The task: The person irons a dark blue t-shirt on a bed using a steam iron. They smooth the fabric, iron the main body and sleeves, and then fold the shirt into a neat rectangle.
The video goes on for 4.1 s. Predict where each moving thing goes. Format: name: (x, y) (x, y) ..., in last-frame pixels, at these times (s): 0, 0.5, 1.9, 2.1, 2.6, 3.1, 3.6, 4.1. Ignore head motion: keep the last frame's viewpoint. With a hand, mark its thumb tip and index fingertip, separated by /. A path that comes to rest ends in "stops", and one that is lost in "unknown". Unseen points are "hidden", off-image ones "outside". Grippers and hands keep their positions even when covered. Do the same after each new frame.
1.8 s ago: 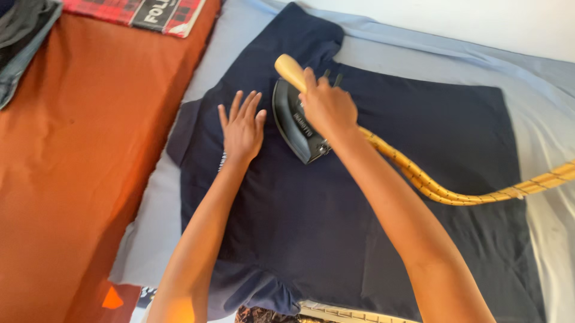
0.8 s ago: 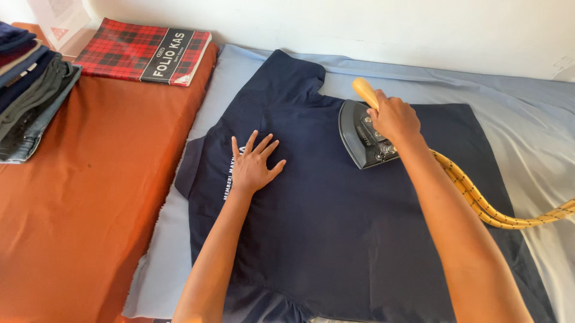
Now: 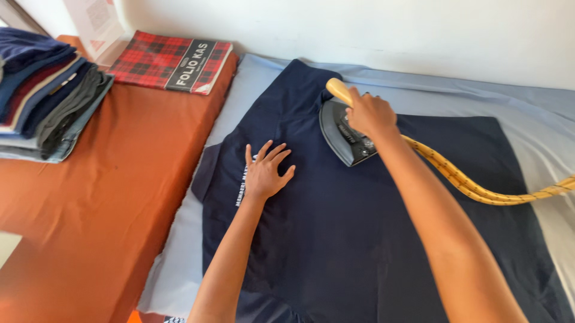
black steam iron with wooden handle: (349, 127) (363, 181) (433, 287) (451, 267) (476, 172) (487, 149) (511, 176) (514, 233)
left hand: (293, 168)/(287, 152) (293, 167)/(289, 152) (351, 176)/(345, 152) (352, 175)/(346, 152) (376, 168)/(357, 151) (380, 181)/(363, 153) stops
right hand: (348, 109)/(352, 88) (363, 171)/(364, 144) (447, 309)/(458, 284) (457, 271)/(489, 263) (480, 151)/(507, 156) (490, 126)/(513, 127) (519, 154)/(546, 157) (519, 219)/(543, 217)

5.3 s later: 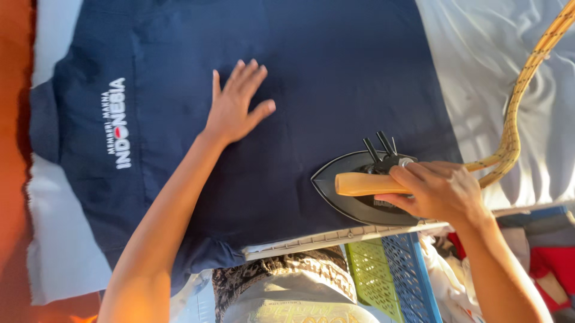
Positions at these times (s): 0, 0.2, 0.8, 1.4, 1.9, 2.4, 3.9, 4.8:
black steam iron with wooden handle: (372, 187) (343, 167) (240, 180) (112, 110) (88, 98) (95, 194) (231, 114) (194, 74)
left hand: (273, 106)/(261, 70) (233, 142)/(224, 106) (81, 140)/(66, 116) (53, 136)/(42, 117) (43, 132)/(31, 112) (21, 124)/(6, 110) (124, 74)/(106, 42) (102, 72)/(86, 51)
right hand: (379, 196)/(400, 176) (343, 162)/(371, 148) (242, 178)/(257, 155) (87, 85)/(116, 69) (58, 80)/(71, 55) (85, 204)/(96, 175) (225, 97)/(247, 82) (198, 53)/(184, 32)

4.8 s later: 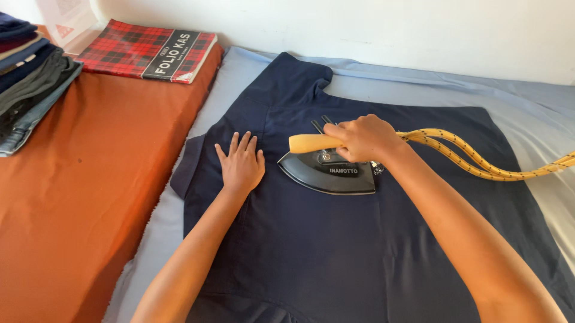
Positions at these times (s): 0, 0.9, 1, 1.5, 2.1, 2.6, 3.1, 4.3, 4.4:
black steam iron with wooden handle: (332, 161) (303, 120) (305, 123) (300, 123) (336, 201) (403, 176) (428, 139) (381, 120) (379, 127)
left hand: (259, 152)/(252, 137) (258, 150)/(251, 135) (256, 146)/(251, 133) (255, 145)/(249, 125) (264, 148)/(264, 132) (259, 148)/(260, 131) (299, 136)/(292, 119) (337, 145)/(316, 121) (340, 144)/(317, 120)
right hand: (340, 148)/(334, 134) (310, 100)/(312, 91) (304, 110)/(307, 94) (304, 98)/(310, 92) (357, 182)/(353, 167) (428, 168)/(433, 152) (449, 125)/(441, 109) (386, 107)/(387, 95) (389, 116)/(390, 104)

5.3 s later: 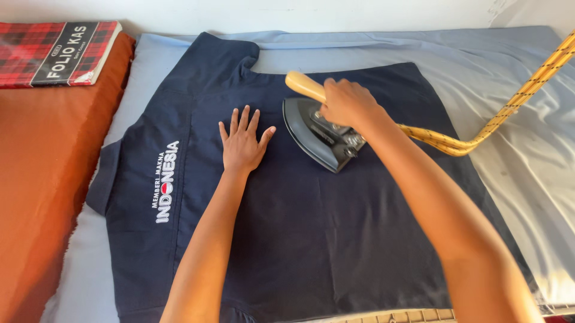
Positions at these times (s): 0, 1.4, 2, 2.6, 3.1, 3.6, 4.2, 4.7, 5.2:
black steam iron with wooden handle: (323, 126) (370, 127) (422, 158) (431, 112) (426, 103) (424, 144) (469, 215) (451, 237) (366, 262)
left hand: (274, 127)/(257, 109) (295, 134)/(285, 116) (331, 166)/(323, 134) (331, 165)/(322, 136) (326, 163)/(321, 140) (323, 160)/(320, 138) (319, 158)/(316, 137) (285, 188)/(282, 155) (214, 201)/(211, 170)
right hand: (324, 106)/(334, 95) (383, 118)/(383, 102) (440, 148)/(453, 134) (448, 102)/(445, 86) (442, 93)/(451, 81) (443, 141)/(440, 123) (499, 212)/(503, 191) (482, 244)/(475, 215) (397, 257)/(396, 244)

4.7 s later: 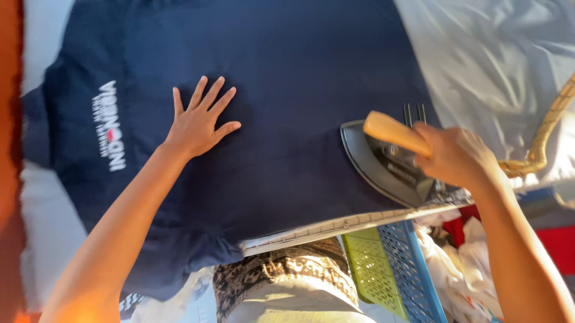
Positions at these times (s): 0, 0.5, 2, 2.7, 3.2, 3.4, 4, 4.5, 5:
black steam iron with wooden handle: (394, 159) (319, 189) (182, 183) (135, 233) (175, 170) (156, 127) (117, 77) (111, 74) (156, 98)
left hand: (238, 127)/(230, 91) (163, 147)/(152, 114) (63, 154)/(15, 150) (33, 170)/(12, 154) (78, 148)/(61, 130) (106, 141)/(76, 116) (110, 142)/(86, 116) (107, 141)/(84, 116) (102, 142)/(79, 116)
right hand: (419, 162)/(416, 137) (346, 182)/(344, 171) (175, 175)/(187, 152) (138, 232)/(129, 211) (171, 153)/(187, 137) (147, 106)/(166, 92) (100, 48)/(113, 39) (105, 43)/(98, 31) (158, 72)/(150, 58)

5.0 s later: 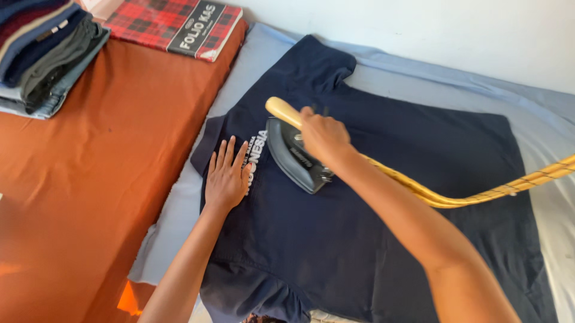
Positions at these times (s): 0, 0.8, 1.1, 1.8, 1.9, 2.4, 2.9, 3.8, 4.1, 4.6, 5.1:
black steam iron with wooden handle: (300, 148) (328, 229) (320, 225) (276, 134) (277, 140) (271, 144) (297, 230) (292, 128) (283, 109) (286, 118) (318, 184)
left hand: (249, 166)/(245, 143) (241, 160)/(240, 141) (237, 156)/(238, 139) (223, 147)/(220, 129) (221, 144)/(215, 126) (210, 136)/(211, 122) (249, 162)/(245, 144) stops
right hand: (311, 132)/(311, 121) (346, 221)/(343, 205) (335, 206)/(338, 198) (285, 115)/(285, 105) (286, 122)/(283, 109) (281, 121)/(279, 113) (314, 209)/(309, 203) (302, 108)/(296, 101) (287, 87)/(288, 79) (292, 89)/(294, 87) (336, 172)/(333, 159)

